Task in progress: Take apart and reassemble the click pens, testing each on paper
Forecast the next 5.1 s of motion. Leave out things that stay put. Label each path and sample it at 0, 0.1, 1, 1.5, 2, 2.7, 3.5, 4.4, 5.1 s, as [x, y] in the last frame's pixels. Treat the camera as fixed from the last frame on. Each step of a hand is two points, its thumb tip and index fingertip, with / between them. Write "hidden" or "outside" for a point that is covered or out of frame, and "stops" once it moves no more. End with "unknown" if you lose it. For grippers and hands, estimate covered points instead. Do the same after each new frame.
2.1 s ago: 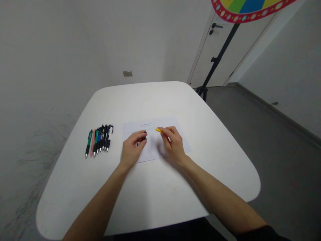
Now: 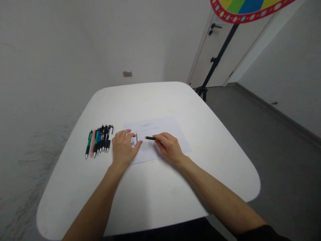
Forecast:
yellow click pen: [155, 139] [156, 138] [157, 137] [161, 133] [162, 132] [160, 134] [158, 137] stops
black rubber pen grip: [150, 138] [150, 138] [152, 136] [156, 131] [158, 131] [155, 134] [153, 137] stops
thin ink refill: [137, 139] [137, 139] [150, 143] [142, 137] [138, 135] [143, 137] hidden hidden hidden
small spring of the yellow pen: hidden hidden hidden hidden [134, 145] [134, 145] hidden [139, 143] [142, 138]
left hand: [140, 141]/[137, 137] [140, 142]/[136, 141] [144, 145]/[145, 145] [136, 142]/[138, 143] [132, 137]/[133, 139] [134, 138]/[135, 139] [135, 143]/[135, 141] [139, 143]/[140, 143] [139, 139]/[137, 137]
right hand: [157, 140]/[151, 137] [156, 140]/[151, 137] [158, 139]/[153, 136] [162, 135]/[157, 132] [164, 134]/[159, 131] [162, 135]/[156, 133] [158, 139]/[153, 137] stops

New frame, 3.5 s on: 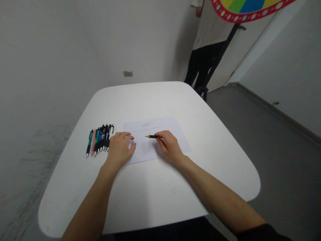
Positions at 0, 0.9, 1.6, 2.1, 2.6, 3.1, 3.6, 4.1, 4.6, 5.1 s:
yellow click pen: [157, 137] [157, 137] [157, 137] [156, 139] [155, 139] [156, 139] [156, 138] [155, 139] [154, 140] [153, 141]
silver tip cone of the yellow pen: [132, 143] [132, 143] [132, 143] [132, 143] [132, 143] [132, 143] [138, 140] [143, 139] stops
left hand: [135, 143]/[135, 140] [139, 142]/[140, 142] [139, 138]/[136, 137] [141, 139]/[139, 138] [145, 141]/[144, 140] [135, 143]/[135, 139] [137, 142]/[138, 141] [142, 141]/[140, 139] [143, 141]/[142, 141] [141, 142]/[142, 141]

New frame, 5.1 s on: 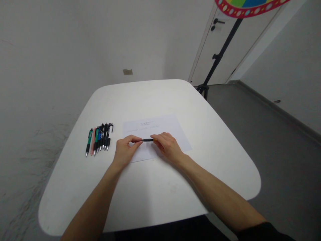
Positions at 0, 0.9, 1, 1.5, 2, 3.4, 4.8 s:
yellow click pen: [152, 140] [152, 141] [152, 141] [152, 142] [152, 142] [152, 143] [157, 135]
left hand: [141, 142]/[142, 140] [138, 138]/[139, 143] [139, 138]/[140, 147] [142, 144]/[144, 143] [141, 140]/[142, 144] [143, 144]/[144, 142] [145, 145]/[143, 146]
right hand: [155, 141]/[149, 138] [154, 143]/[149, 141] [154, 143]/[149, 141] [154, 144]/[149, 142] [154, 144]/[148, 142] [154, 144]/[149, 143] [162, 130]/[160, 130]

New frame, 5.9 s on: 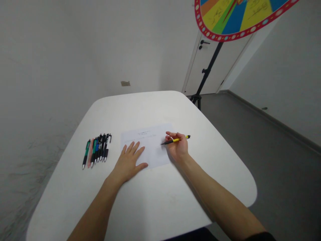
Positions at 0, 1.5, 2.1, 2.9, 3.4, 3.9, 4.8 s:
yellow click pen: [176, 140] [170, 131] [177, 128] [178, 131] [174, 134] [173, 132] [176, 137]
black rubber pen grip: [169, 142] [163, 134] [170, 131] [177, 137] hidden hidden hidden
silver tip cone of the yellow pen: [162, 144] [159, 136] [164, 133] [175, 145] hidden hidden hidden
white and black click pen: [107, 147] [107, 147] [107, 147] [107, 147] [107, 147] [107, 147] [119, 142]
right hand: [177, 130]/[174, 135] [160, 132]/[163, 134] [172, 120]/[170, 127] [179, 124]/[176, 130] [174, 134]/[174, 134] [174, 133]/[175, 133] [167, 136]/[167, 137]

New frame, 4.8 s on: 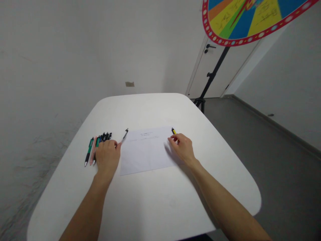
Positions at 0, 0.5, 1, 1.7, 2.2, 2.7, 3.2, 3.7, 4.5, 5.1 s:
white and black click pen: [122, 141] [153, 150] [159, 147] [160, 148] [160, 148] [160, 148] [162, 147] [163, 145] [162, 147] [160, 146]
silver tip cone of the white pen: hidden [136, 157] [144, 152] [145, 152] [145, 152] [145, 152] [144, 150] [137, 151] stops
left hand: [120, 143]/[117, 146] [148, 154]/[144, 152] [145, 152]/[145, 153] [146, 153]/[145, 153] [145, 153]/[145, 153] [147, 154]/[146, 149] [143, 151]/[143, 150] [137, 151]/[139, 151] [142, 152]/[143, 148] [144, 153]/[146, 155]
right hand: [169, 138]/[169, 139] [154, 147]/[153, 148] [155, 147]/[154, 148] [155, 147]/[154, 148] [154, 148]/[155, 148] [154, 149]/[155, 148] [155, 147]/[156, 147] [158, 144]/[159, 145] [154, 148]/[156, 147] [153, 150]/[154, 147]

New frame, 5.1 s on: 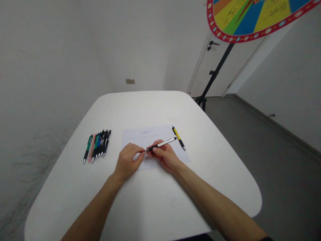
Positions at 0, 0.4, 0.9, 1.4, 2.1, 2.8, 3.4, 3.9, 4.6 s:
white and black click pen: [160, 145] [163, 142] [167, 138] [167, 139] [167, 139] [168, 138] [170, 138] [175, 135] [175, 135]
left hand: [144, 151]/[145, 153] [143, 151]/[143, 153] [139, 149]/[139, 151] [139, 153]/[138, 157] [141, 152]/[142, 146] [140, 151]/[142, 150] [156, 166]/[154, 156] [161, 166]/[161, 166] [146, 155]/[148, 152]
right hand: [153, 149]/[154, 145] [155, 145]/[156, 143] [160, 141]/[161, 139] [160, 140]/[162, 139] [160, 140]/[162, 139] [161, 140]/[163, 138] [163, 138]/[165, 136] [168, 134]/[171, 134] [167, 134]/[170, 134]

